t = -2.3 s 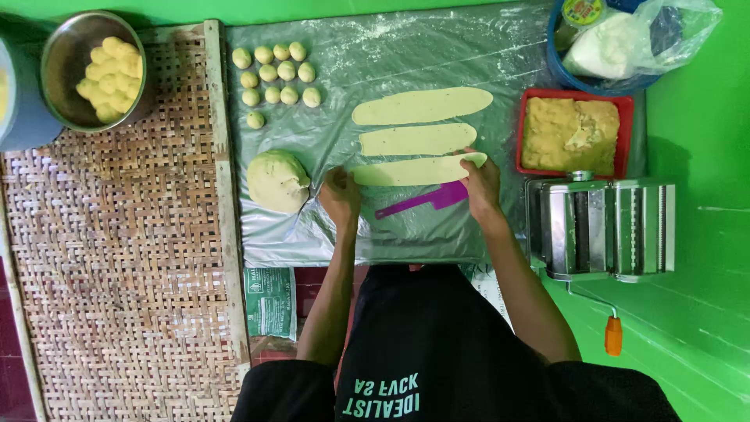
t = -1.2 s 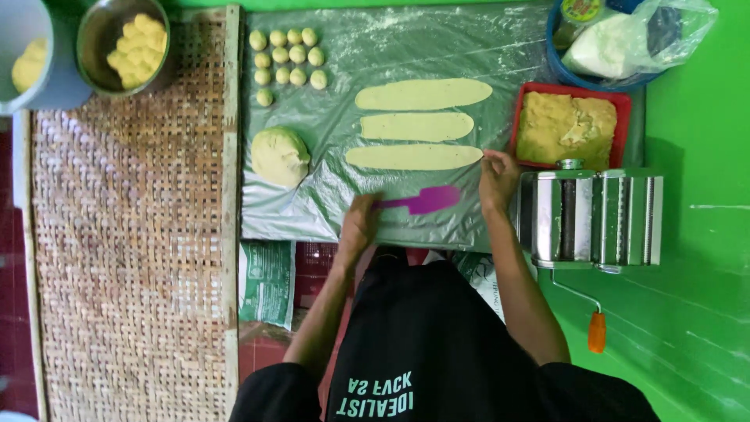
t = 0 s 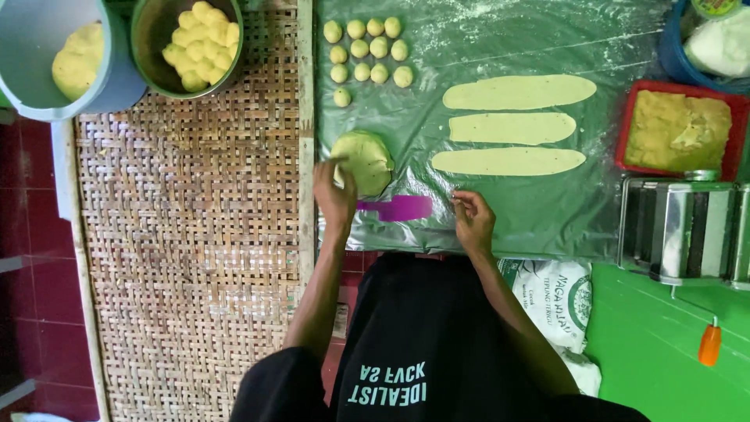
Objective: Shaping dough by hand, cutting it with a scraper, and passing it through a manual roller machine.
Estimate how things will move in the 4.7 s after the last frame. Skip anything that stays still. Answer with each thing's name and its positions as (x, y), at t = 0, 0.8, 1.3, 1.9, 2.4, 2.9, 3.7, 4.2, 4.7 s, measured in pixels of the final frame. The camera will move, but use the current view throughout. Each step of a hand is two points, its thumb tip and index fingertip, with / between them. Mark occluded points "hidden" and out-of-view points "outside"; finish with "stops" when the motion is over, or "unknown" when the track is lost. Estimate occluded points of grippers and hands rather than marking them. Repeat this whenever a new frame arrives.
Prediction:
small piece of dough: (342, 97) (372, 113) (419, 178) (436, 185) (439, 189) (448, 196) (465, 193) stops
left hand: (341, 171)/(349, 160) (373, 114)/(375, 115) (424, 180)/(422, 196) (442, 182)/(440, 195) (446, 187)/(444, 194) (456, 195)/(455, 198) (478, 198)/(473, 198) (486, 211)/(482, 208) (472, 203)/(469, 201)
right hand: (457, 202)/(454, 194) (449, 195)/(449, 188) (416, 197)/(414, 179) (427, 202)/(419, 172) (426, 208)/(417, 173) (434, 221)/(424, 187) (462, 230)/(448, 196) (457, 224)/(443, 184) (455, 234)/(439, 189)

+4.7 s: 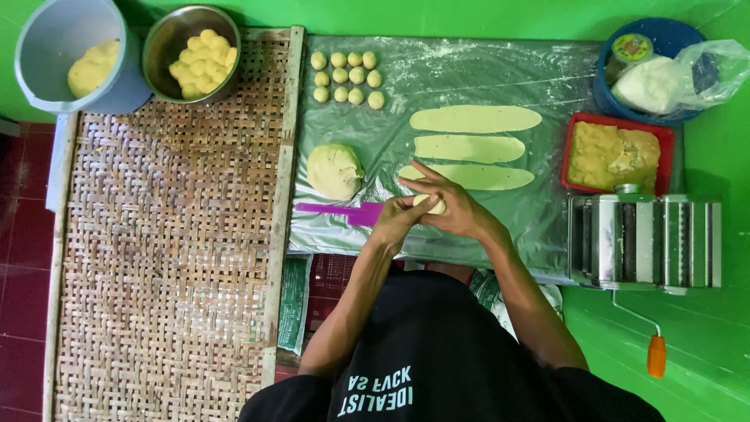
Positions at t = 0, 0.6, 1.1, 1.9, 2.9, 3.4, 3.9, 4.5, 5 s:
small piece of dough: (430, 204) (431, 206) (435, 203) (436, 205) (436, 204) (438, 204) (430, 207) (457, 222) (501, 261)
left hand: (434, 202)/(433, 204) (431, 199)/(430, 200) (432, 205)/(429, 205) (453, 213)/(446, 207) (439, 205)/(435, 206) (431, 200)/(428, 201) (442, 212)/(436, 213) (464, 224)/(458, 223) (505, 263)/(498, 260)
right hand: (413, 220)/(401, 179) (411, 216)/(397, 186) (417, 215)/(404, 185) (420, 212)/(404, 192) (420, 213)/(407, 188) (417, 219)/(409, 183) (421, 218)/(411, 192) (456, 235)/(451, 203) (496, 268)/(506, 246)

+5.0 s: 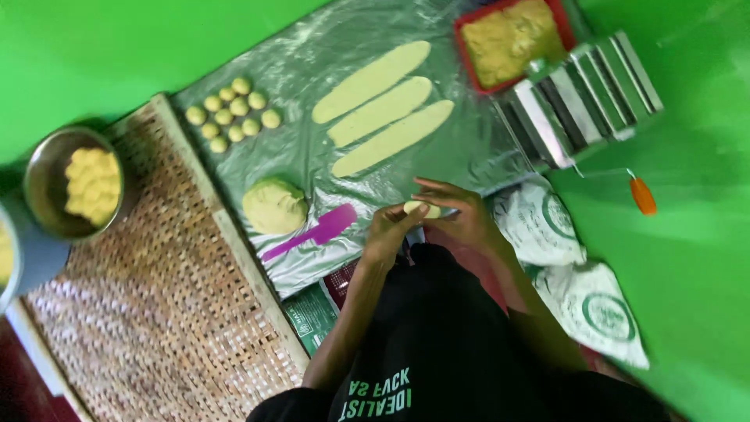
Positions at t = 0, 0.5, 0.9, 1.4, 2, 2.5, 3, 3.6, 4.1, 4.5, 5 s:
small piece of dough: (422, 210) (489, 235) (537, 217) (548, 196) (579, 121) (578, 119) (572, 115) (569, 112) (560, 119) (569, 120) (538, 124)
roller machine crank with orange grip: (642, 196) (642, 196) (642, 196) (642, 196) (642, 196) (632, 220) (578, 217) (527, 240) (537, 259) (599, 255) (622, 226)
left hand: (428, 208)/(425, 207) (497, 235)/(490, 233) (543, 220)/(535, 212) (550, 195)/(542, 188) (599, 132)/(598, 108) (580, 127)/(602, 111) (573, 123)/(593, 109) (570, 117)/(587, 107) (562, 124)/(578, 112) (573, 125)/(593, 113) (496, 119)/(496, 118)
right hand: (417, 221)/(412, 197) (492, 245)/(497, 225) (547, 238)/(557, 214) (571, 208)/(571, 195) (613, 175)/(632, 160) (642, 223)/(666, 216) (583, 203)/(600, 195) (532, 223)/(534, 234) (541, 245)/(546, 262) (601, 238)/(605, 245) (628, 201)/(636, 214)

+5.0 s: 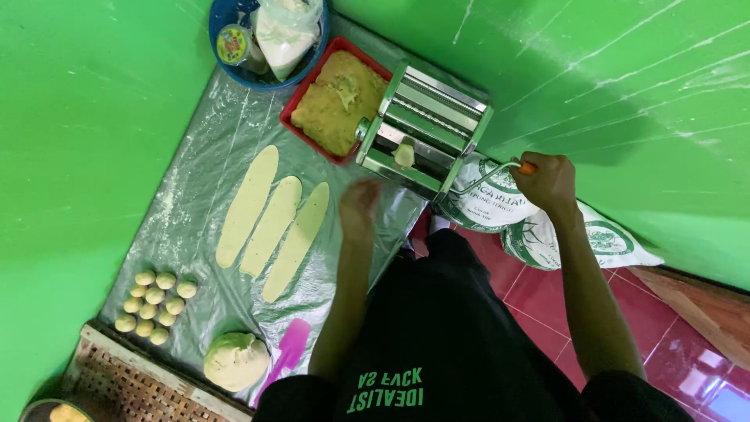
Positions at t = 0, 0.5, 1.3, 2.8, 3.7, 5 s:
small piece of dough: (404, 155) (404, 155) (404, 155) (399, 153) (388, 173) (388, 176)
roller machine crank with orange grip: (538, 171) (492, 197) (468, 259) (485, 192) (487, 250) (485, 192)
left hand: (361, 184)/(363, 179) (373, 168)/(384, 162) (372, 165)/(378, 167) (390, 178)/(384, 171) (377, 181)/(377, 175) (379, 176)/(382, 175)
right hand: (512, 166)/(526, 173) (477, 194)/(484, 196) (443, 262)/(465, 267) (472, 189)/(479, 199) (458, 254)/(473, 257) (469, 192)/(479, 199)

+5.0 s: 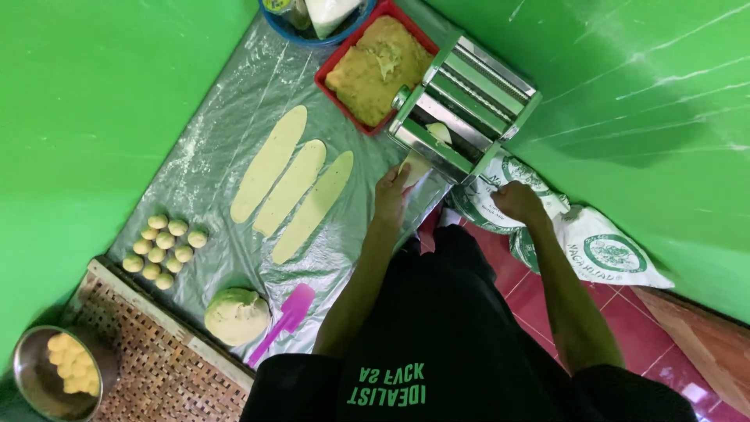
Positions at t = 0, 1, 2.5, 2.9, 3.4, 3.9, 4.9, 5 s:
small piece of dough: (416, 165) (412, 173) (410, 183) (403, 187) (400, 192) (402, 193) (406, 200) (402, 208)
roller machine crank with orange grip: (509, 198) (538, 241) (493, 237) (505, 244) (559, 171) (512, 180) (502, 182) (502, 182)
left hand: (408, 164)/(410, 163) (411, 180)/(405, 171) (399, 193)/(398, 187) (389, 196)/(390, 191) (379, 208)/(388, 202) (383, 207)/(387, 202) (387, 229)/(389, 224) (383, 231)/(387, 228)
right hand: (493, 195)/(500, 204) (512, 245)/(525, 255) (476, 234)/(488, 241) (482, 249)/(499, 260) (531, 178)/(546, 191) (491, 180)/(507, 184) (425, 169)/(409, 184) (421, 166)/(407, 176)

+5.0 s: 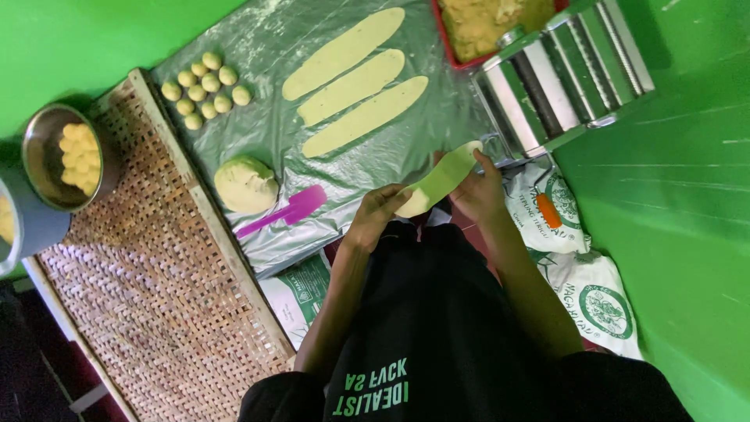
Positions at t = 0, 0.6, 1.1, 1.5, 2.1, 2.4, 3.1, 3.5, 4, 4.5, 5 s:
purple plastic scraper: (285, 211) (285, 211) (285, 211) (285, 211) (285, 211) (285, 211) (285, 211) (285, 211) (287, 211) (294, 215) (343, 174)
small piece of dough: (441, 181) (390, 146) (378, 142) (385, 143) (392, 142) stops
left hand: (410, 193)/(414, 191) (349, 167)/(352, 161) (344, 168)/(341, 160) (344, 174)/(338, 164) (323, 172)/(322, 166) (333, 137)/(321, 115) (339, 140)/(310, 120) (323, 171)/(310, 153) (316, 205)/(309, 189) (315, 209)/(307, 191) (349, 165)/(349, 162)
right hand: (478, 149)/(458, 152) (439, 112)/(428, 107) (432, 98)/(423, 96) (447, 104)/(439, 102) (455, 106)/(458, 100) (463, 113)/(467, 105) (463, 113)/(463, 104) (464, 110)/(466, 103) (429, 142)/(433, 134) (413, 172)/(412, 163) (375, 178)/(382, 175)

